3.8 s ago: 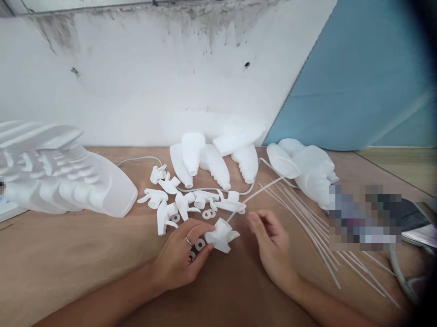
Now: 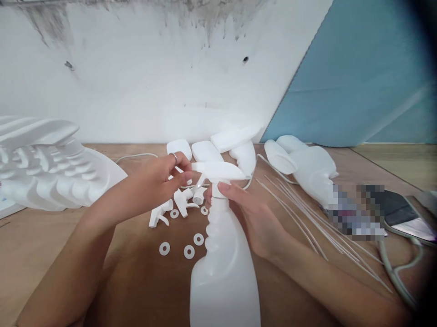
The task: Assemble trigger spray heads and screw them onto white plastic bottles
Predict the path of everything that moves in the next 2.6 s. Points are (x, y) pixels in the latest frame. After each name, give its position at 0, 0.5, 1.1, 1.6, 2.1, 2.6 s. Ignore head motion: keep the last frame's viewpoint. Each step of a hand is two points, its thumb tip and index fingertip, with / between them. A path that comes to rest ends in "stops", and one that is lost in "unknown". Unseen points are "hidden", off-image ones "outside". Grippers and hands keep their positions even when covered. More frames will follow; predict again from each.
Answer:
white trigger spray head: (218, 174) (218, 179) (217, 181) (217, 181) (217, 181) (221, 183)
left hand: (197, 172)/(194, 176) (215, 172)/(222, 169) (209, 176)/(217, 180) (212, 177)/(215, 181) (211, 176)/(213, 181) (215, 177)/(218, 180)
right hand: (218, 180)/(212, 187) (225, 185)/(205, 195) (221, 188)/(200, 198) (215, 196)/(203, 206) (211, 195)/(209, 215) (212, 196)/(211, 223)

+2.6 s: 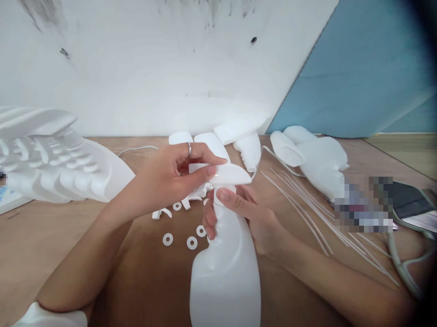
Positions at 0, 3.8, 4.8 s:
white trigger spray head: (225, 175) (68, 120) (68, 120)
white plastic bottle: (226, 268) (125, 172) (125, 172)
white trigger spray head: (161, 213) (161, 213) (212, 222)
small white ring washer: (201, 232) (207, 240) (238, 217)
right hand: (216, 189)/(215, 216) (212, 243)/(202, 237) (240, 222)/(233, 217)

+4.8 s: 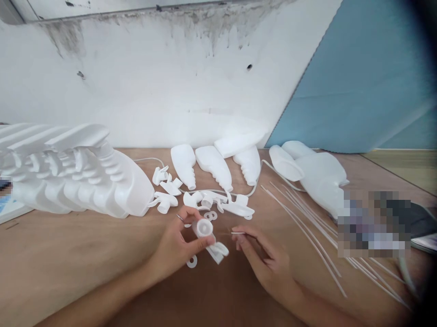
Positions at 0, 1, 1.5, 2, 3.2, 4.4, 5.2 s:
white trigger spray head: (211, 240) (222, 260) (222, 262) (221, 254) (222, 249) (222, 266) (224, 273)
small white ring washer: (238, 233) (214, 247) (214, 252) (212, 248) (217, 246) hidden hidden
thin white dip tube: (318, 247) (318, 247) (318, 247) (318, 247) (299, 257) (237, 192) (218, 199)
left hand: (214, 236)/(200, 223) (218, 265)/(220, 253) (215, 264)/(221, 262) (215, 260)/(214, 258) (211, 257)/(215, 241) (220, 278)/(216, 250) (222, 278)/(221, 254)
right hand: (240, 239)/(233, 233) (238, 273)/(208, 244) (233, 265)/(214, 263) (252, 229)/(233, 219) (262, 207)/(256, 195) (219, 232)/(225, 243) (218, 240)/(226, 252)

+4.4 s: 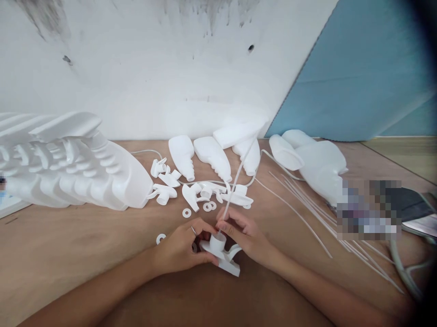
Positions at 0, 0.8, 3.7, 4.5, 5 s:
white trigger spray head: (221, 253) (223, 259) (271, 161) (207, 204) (199, 210)
thin white dip tube: (236, 182) (217, 189) (264, 194) (200, 248) (192, 246)
white plastic bottle: (182, 155) (182, 155) (232, 262) (172, 298) (167, 299)
left hand: (219, 264)/(215, 238) (221, 264)/(220, 242) (273, 256)/(252, 215) (208, 203)/(207, 189) (149, 290)/(147, 273)
right hand: (218, 221)/(224, 231) (217, 228)/(225, 240) (267, 158)/(257, 153) (203, 200)/(202, 200) (198, 209)/(202, 210)

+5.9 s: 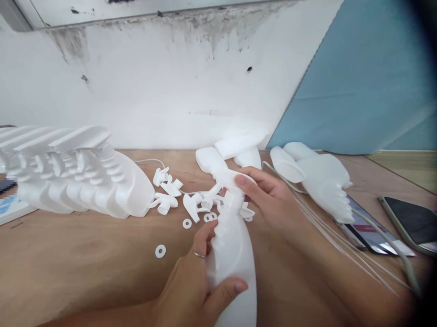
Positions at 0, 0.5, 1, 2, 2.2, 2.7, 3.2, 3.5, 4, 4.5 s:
white trigger spray head: (232, 183) (228, 187) (212, 183) (210, 186) (211, 187) (212, 195) (218, 189) (221, 191) (224, 199) (220, 196)
white plastic bottle: (232, 263) (225, 273) (215, 268) (207, 264) (209, 267) (207, 279) (216, 277) (215, 306) (208, 326) (202, 318)
left hand: (240, 279)/(212, 222) (197, 214)/(204, 199) (206, 174)/(211, 174) (207, 178)/(211, 180) (208, 179)/(212, 180) (209, 186)/(214, 186) (212, 183)/(216, 182) (213, 185)/(219, 180) (213, 191)/(223, 183) (212, 189)/(222, 180)
right hand: (234, 174)/(229, 182) (234, 184)/(219, 188) (221, 193)/(202, 195) (215, 198)/(207, 205) (214, 199)/(206, 202) (212, 204)/(209, 208) (220, 196)/(209, 203) (220, 199)/(211, 209) (215, 208)/(212, 237) (222, 205)/(212, 219)

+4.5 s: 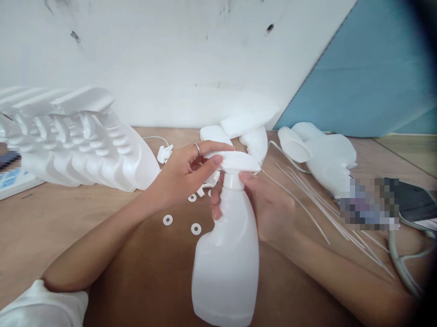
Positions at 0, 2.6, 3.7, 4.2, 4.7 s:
white plastic bottle: (227, 255) (27, 185) stops
white trigger spray head: hidden (170, 177) (172, 178) (176, 183) (209, 221)
small white ring washer: (196, 229) (196, 229) hidden (216, 216) (219, 205)
right hand: (237, 171)/(225, 186) (218, 221)/(209, 223) (218, 220)/(203, 217) (215, 217)/(210, 217) (223, 206)/(218, 207)

